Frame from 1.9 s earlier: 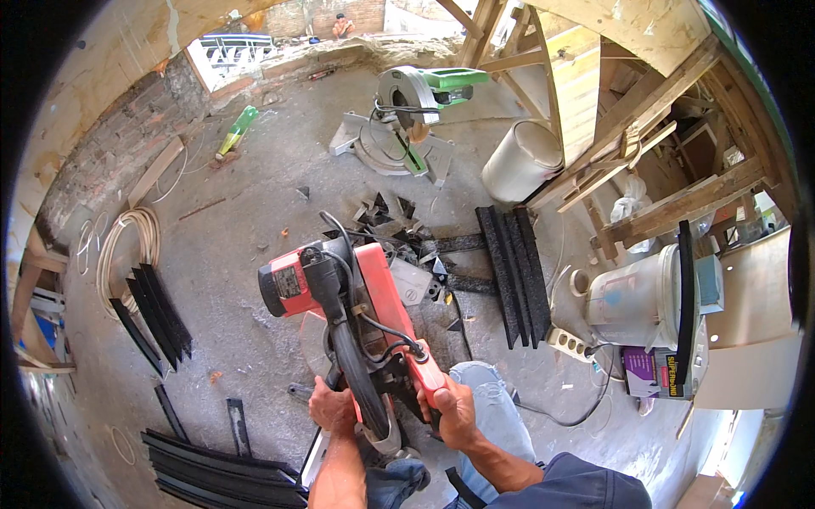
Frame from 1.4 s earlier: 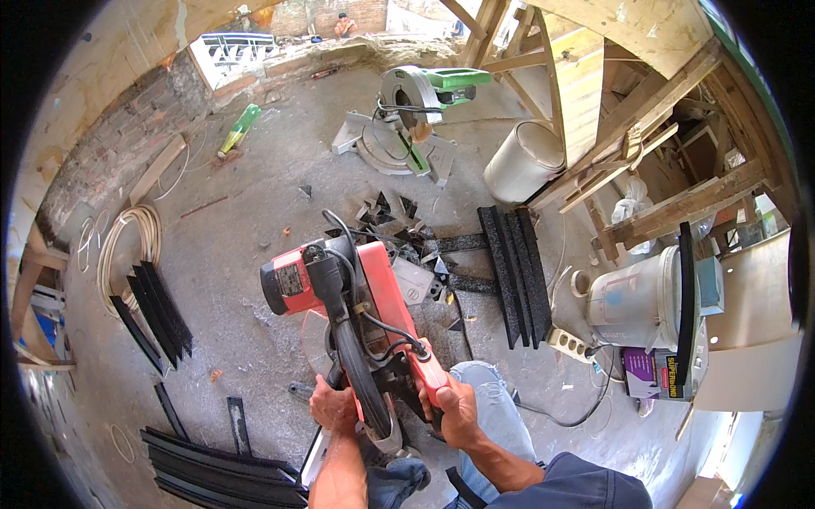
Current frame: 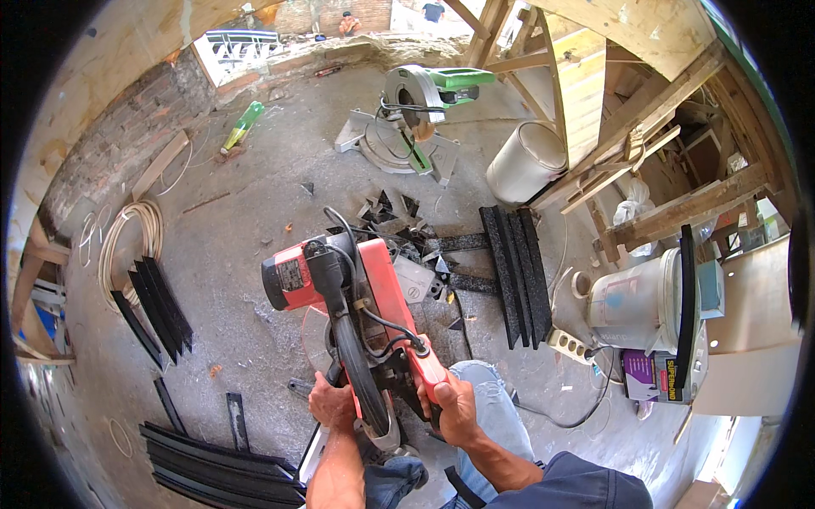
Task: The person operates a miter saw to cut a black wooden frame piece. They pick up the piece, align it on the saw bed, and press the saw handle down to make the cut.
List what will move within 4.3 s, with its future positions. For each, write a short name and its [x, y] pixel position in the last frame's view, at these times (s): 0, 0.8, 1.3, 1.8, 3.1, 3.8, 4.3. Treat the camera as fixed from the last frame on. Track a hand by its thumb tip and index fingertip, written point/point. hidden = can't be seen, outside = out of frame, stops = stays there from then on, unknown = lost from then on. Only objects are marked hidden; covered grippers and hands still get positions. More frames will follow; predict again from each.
red and black miter saw: [348, 307] [350, 306] [347, 307] [349, 306] [341, 309] [362, 319] [358, 316]
left hand: [353, 374]/[326, 384] [354, 376]/[327, 384] [353, 375]/[326, 383] [352, 377]/[327, 384] [347, 375]/[323, 384] [347, 362]/[326, 370] [336, 366]/[317, 375]
right hand: [442, 384]/[421, 391] [445, 384]/[421, 391] [445, 385]/[421, 391] [442, 383]/[422, 392] [438, 389]/[417, 395] [418, 387]/[411, 392] [424, 386]/[416, 394]

